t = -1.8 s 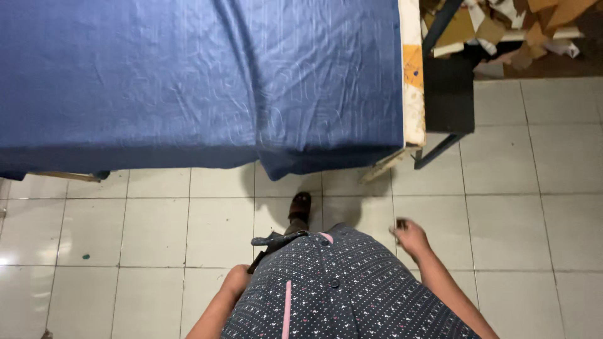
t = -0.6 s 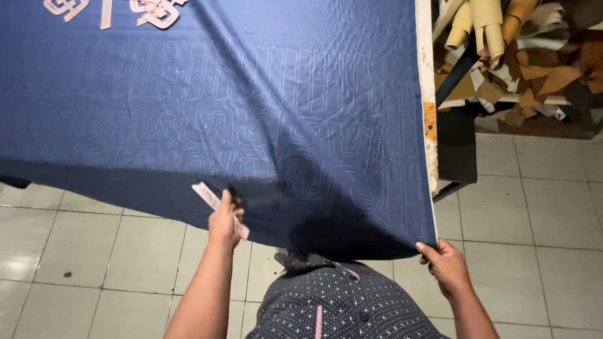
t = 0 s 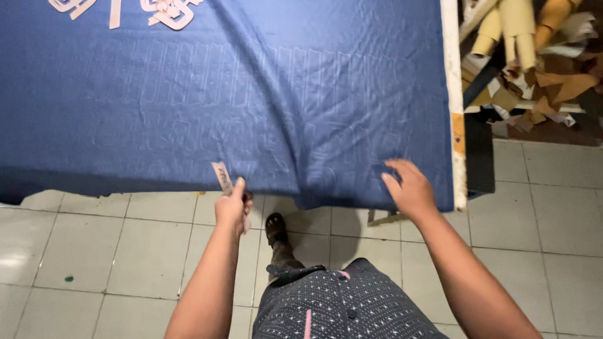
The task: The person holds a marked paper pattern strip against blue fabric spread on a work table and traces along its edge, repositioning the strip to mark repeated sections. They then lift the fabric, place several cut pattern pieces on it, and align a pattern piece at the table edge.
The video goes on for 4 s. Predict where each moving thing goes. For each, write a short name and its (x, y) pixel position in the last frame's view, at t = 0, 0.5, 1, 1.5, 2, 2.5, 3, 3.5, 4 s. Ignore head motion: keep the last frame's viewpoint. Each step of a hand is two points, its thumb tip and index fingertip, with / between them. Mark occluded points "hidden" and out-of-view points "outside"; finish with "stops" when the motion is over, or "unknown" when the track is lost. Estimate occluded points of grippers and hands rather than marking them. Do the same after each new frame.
pink paper strip with handwriting: (230, 195) (235, 215) (216, 219) (177, 270) (113, 275) (78, 258) (30, 196) (14, 177) outside
left hand: (243, 174)/(249, 189) (248, 215)/(255, 225) (226, 214)/(236, 226) (184, 262)/(190, 273) (121, 263)/(132, 276) (84, 251)/(100, 254) (34, 194)/(34, 185) (18, 174)/(25, 171) (7, 158)/(35, 165)
right hand: (383, 173)/(386, 160) (371, 111)/(377, 106) (337, 105)/(340, 90) (280, 105)/(283, 89) (258, 95)/(269, 80) (234, 92)/(245, 79) (221, 91)/(229, 83) (215, 92)/(223, 85) (172, 92)/(187, 79)

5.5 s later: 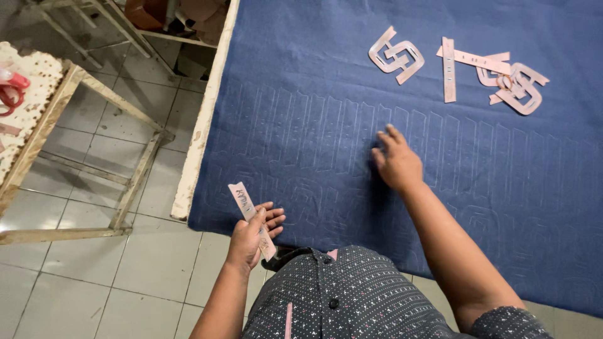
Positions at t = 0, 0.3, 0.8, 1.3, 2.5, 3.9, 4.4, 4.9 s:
blue fabric sheet: (410, 132) (410, 132) (410, 132) (410, 132) (410, 132) (424, 160) stops
pink paper strip with handwriting: (253, 221) (255, 222) (260, 224) (231, 219) (243, 237) (188, 241) (194, 249) (203, 252)
left hand: (261, 209)/(272, 204) (264, 211)/(274, 206) (267, 216)/(279, 210) (238, 208)/(250, 202) (232, 240)/(239, 224) (206, 220)/(205, 223) (210, 230)/(207, 233) (216, 233)/(213, 236)
right hand: (374, 150)/(380, 131) (361, 152)/(368, 136) (335, 155)/(340, 134) (310, 151)/(314, 131) (455, 273)/(469, 264) (429, 254)/(424, 266) (423, 268)/(417, 279) (420, 267)/(415, 279)

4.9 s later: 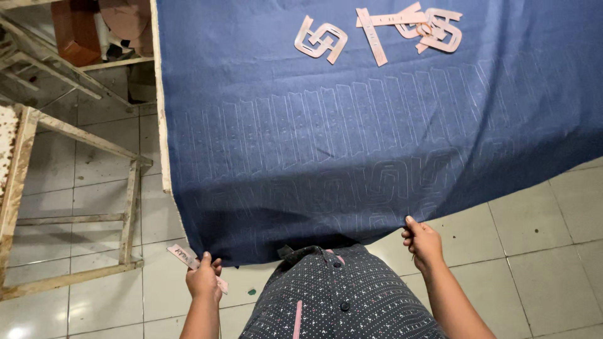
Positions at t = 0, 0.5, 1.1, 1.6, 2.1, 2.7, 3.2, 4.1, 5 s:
blue fabric sheet: (377, 118) (359, 56) stops
pink paper strip with handwriting: (198, 268) (190, 266) (218, 181) (241, 133) (246, 161) (213, 127) (246, 135) (301, 35) outside
pink slotted paper strip: (371, 37) (371, 37) (371, 37) (371, 37) (371, 37) (371, 37) (367, 39) (303, 13) outside
pink interlocking-link pattern piece: (320, 40) (320, 40) (320, 40) (320, 40) (320, 40) (320, 40) (320, 40) (320, 40) outside
left hand: (205, 245)/(204, 250) (194, 249)/(195, 249) (220, 174)/(223, 160) (251, 148)/(253, 138) (237, 179)/(247, 157) (225, 133)/(235, 125) (259, 144)/(262, 139) (287, 110)/(296, 107) (272, 145)/(262, 127)
right hand: (406, 212)/(405, 224) (394, 228)/(390, 232) (386, 166)/(385, 157) (398, 131)/(407, 115) (398, 148)/(405, 133) (383, 109)/(392, 97) (376, 93)/(385, 90) (327, 81)/(329, 92) (354, 33)/(365, 34)

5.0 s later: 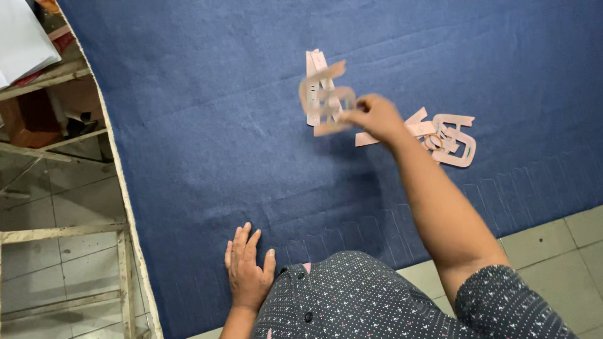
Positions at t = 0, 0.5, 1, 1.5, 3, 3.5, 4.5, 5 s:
pink slotted paper strip: (396, 134) (383, 149) (362, 102) stops
pink interlocking-link pattern piece: (328, 99) (336, 87) stops
pink interlocking-link pattern piece: (452, 141) (452, 141) (452, 141) (394, 150) (367, 150) stops
pink interlocking-link pattern piece: (424, 132) (424, 132) (424, 132) (424, 132) (406, 142) (397, 121) (196, 224) (179, 233)
small marking pen: hidden (384, 135) (473, 136) hidden (428, 131) hidden hidden hidden
left hand: (272, 252)/(258, 232) (270, 251)/(257, 231) (270, 252)/(256, 231) (267, 250)/(254, 230) (261, 272)/(241, 249) (266, 266)/(251, 248) (182, 249)/(181, 231) (182, 246)/(181, 230)
right hand: (344, 116)/(356, 109) (372, 146)/(382, 135) (443, 153)/(476, 132) (407, 174)/(414, 168) (406, 142)/(432, 123) (418, 132)/(421, 133) (248, 220)/(249, 202) (244, 220)/(239, 190)

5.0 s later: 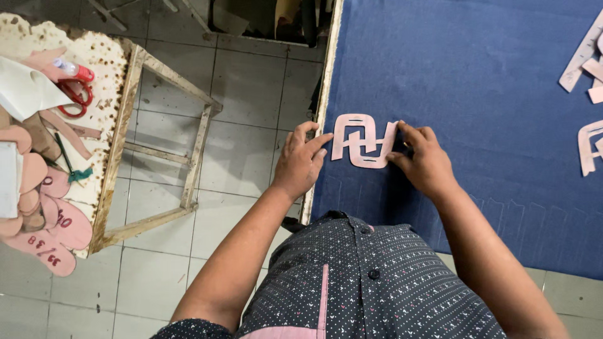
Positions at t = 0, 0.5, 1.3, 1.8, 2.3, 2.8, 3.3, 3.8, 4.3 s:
left hand: (322, 154)/(330, 138) (323, 153)/(333, 137) (331, 160)/(336, 139) (331, 161)/(335, 142) (329, 158)/(336, 141) (327, 156)/(335, 141) (335, 164)/(335, 141) (367, 167)/(375, 147) (375, 180)/(379, 163)
right hand: (390, 157)/(401, 124) (389, 158)/(404, 116) (393, 160)/(405, 121) (392, 165)/(406, 125) (392, 164)/(406, 126) (392, 165)/(405, 126) (391, 165)/(405, 127) (395, 151)/(405, 127) (341, 150)/(342, 146)

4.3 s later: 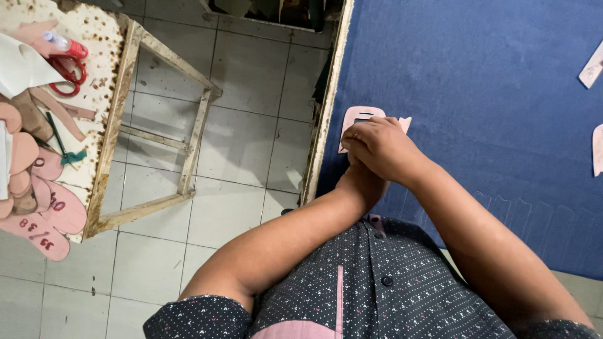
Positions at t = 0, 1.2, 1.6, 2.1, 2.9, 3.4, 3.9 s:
small marking pen: hidden (397, 129) (402, 133) (408, 138) (383, 156) (382, 141) (365, 125)
left hand: (378, 176)/(383, 158) (369, 166)/(374, 144) (377, 164)/(373, 144) (367, 160)/(371, 146) (351, 154)/(363, 149) (342, 148)/(355, 132) (343, 147)/(345, 140)
right hand: (346, 145)/(347, 140) (401, 134)/(401, 130) (387, 113)/(387, 109) (404, 138)/(407, 138) (387, 164)/(390, 161) (389, 145)/(392, 142) (368, 129)/(368, 126)

